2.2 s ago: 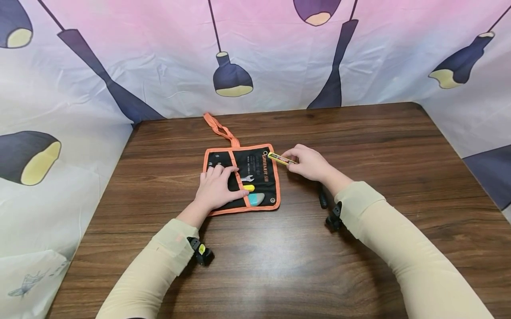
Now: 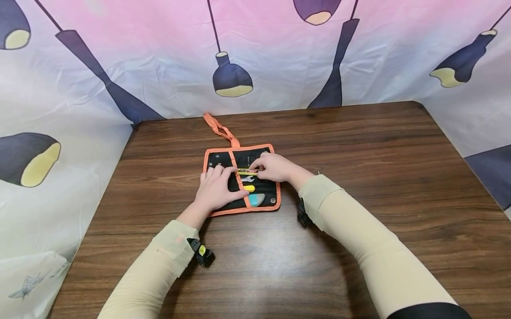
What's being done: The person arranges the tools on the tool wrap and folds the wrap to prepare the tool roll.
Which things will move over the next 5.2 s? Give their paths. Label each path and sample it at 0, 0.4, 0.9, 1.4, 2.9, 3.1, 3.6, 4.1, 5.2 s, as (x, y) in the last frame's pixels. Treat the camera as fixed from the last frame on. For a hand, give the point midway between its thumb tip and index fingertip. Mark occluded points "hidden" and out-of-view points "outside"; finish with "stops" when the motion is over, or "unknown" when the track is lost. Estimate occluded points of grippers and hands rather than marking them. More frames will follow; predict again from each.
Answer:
right hand: (247, 173) (247, 171) (249, 170) (254, 171) (249, 169) (249, 169) (259, 168) (258, 169) (240, 171)

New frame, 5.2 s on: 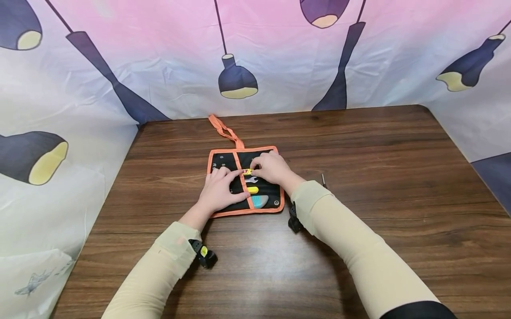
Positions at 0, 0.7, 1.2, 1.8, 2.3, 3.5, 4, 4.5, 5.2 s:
right hand: (244, 172) (237, 173) (240, 173) (240, 172) (241, 172) (253, 168) (278, 165) (299, 168) (310, 181)

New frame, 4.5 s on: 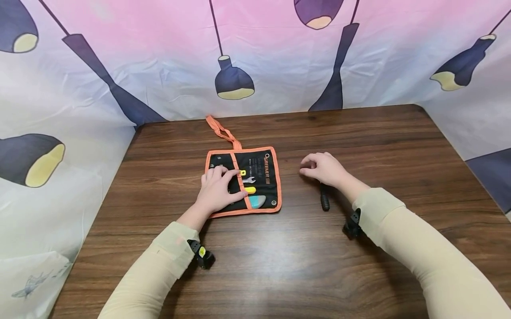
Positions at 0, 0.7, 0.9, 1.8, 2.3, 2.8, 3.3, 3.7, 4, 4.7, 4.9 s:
black-handled screwdriver: (324, 197) (324, 197) (322, 198) (324, 193) (326, 192) (321, 188) (318, 183) (309, 176) (301, 174) (288, 167) (283, 165)
right hand: (295, 168) (307, 181) (309, 186) (316, 190) (321, 195) (321, 195) (320, 189) (311, 181) (303, 179) (289, 171) (283, 168)

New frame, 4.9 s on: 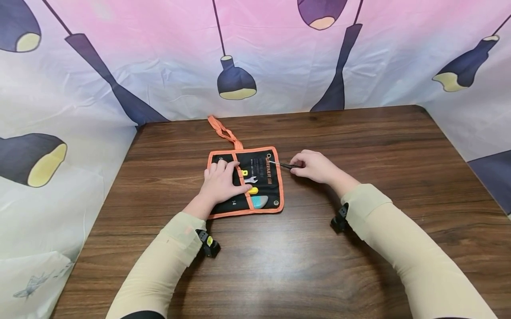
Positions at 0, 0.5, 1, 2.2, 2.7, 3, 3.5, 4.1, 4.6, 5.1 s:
black-handled screwdriver: (287, 166) (276, 163) (270, 163) (254, 163) (254, 164) (256, 163) (252, 164) (246, 164) stops
right hand: (285, 169) (274, 166) (268, 165) (249, 163) (250, 163) (258, 162) (253, 163) (244, 164) (241, 163) (239, 162)

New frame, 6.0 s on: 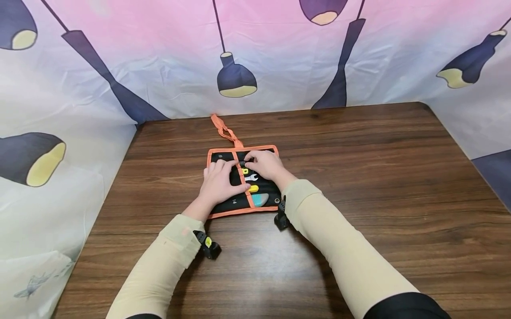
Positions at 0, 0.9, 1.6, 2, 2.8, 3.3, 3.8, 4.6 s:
left hand: (237, 173) (236, 174) (236, 175) (236, 175) (236, 174) (231, 177) (227, 179) (223, 198)
right hand: (238, 162) (239, 163) (235, 163) (237, 163) (239, 163) (252, 164) (258, 171) (262, 192)

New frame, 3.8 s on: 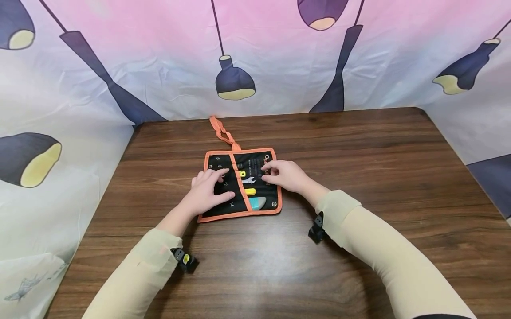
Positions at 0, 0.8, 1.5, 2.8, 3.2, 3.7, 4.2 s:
left hand: (224, 181) (220, 201) (220, 210) (219, 203) (217, 193) (218, 185) (219, 185)
right hand: (256, 174) (259, 194) (260, 201) (255, 204) (256, 192) (251, 186) (251, 189)

